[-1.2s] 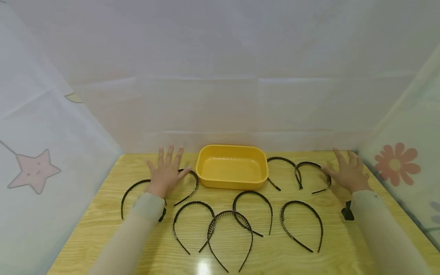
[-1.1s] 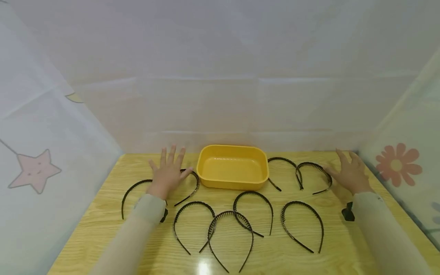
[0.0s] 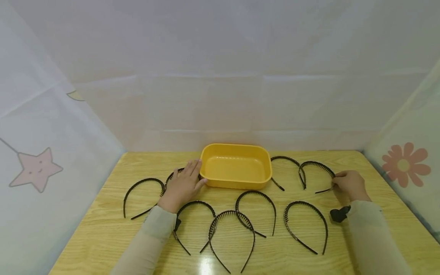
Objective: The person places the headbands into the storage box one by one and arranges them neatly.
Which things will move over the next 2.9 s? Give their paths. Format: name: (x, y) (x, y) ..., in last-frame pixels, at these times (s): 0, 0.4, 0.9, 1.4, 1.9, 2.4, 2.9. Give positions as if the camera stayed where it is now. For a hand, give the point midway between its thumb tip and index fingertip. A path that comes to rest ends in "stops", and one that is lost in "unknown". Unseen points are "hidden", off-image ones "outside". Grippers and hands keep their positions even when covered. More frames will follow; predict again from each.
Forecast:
black toothed headband: (317, 175) (317, 174) (318, 170) (314, 163) (303, 156) (285, 153) (267, 149)
right hand: (330, 178) (330, 174) (333, 167) (327, 162) (317, 155) (300, 151) (281, 150)

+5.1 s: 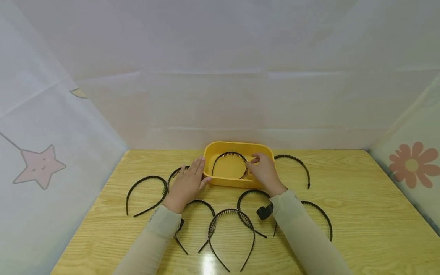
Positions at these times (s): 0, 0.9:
right hand: (243, 159) (280, 153)

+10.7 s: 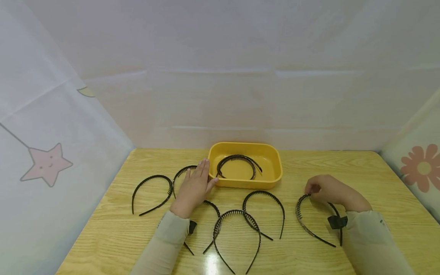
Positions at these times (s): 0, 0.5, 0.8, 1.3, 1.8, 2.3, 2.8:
black toothed headband: (318, 218) (309, 208) (305, 204) (290, 193) (274, 174) (261, 158) (257, 157)
right hand: (302, 196) (298, 186) (296, 181) (290, 172) (284, 162) (276, 155) (272, 155)

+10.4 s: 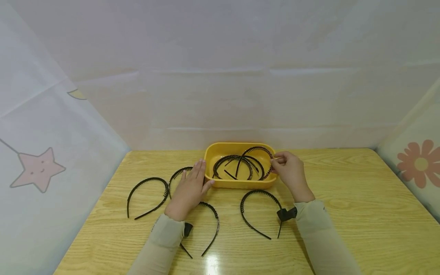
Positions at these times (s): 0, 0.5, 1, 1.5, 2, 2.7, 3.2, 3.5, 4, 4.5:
black toothed headband: (261, 212) (261, 212) (261, 212) (261, 212) (261, 212) (265, 216) (265, 219) (264, 219) (258, 206) (251, 192)
right hand: (267, 159) (267, 160) (270, 162) (274, 182) (272, 198) (273, 201) (269, 202) (267, 202) (264, 189) (260, 179)

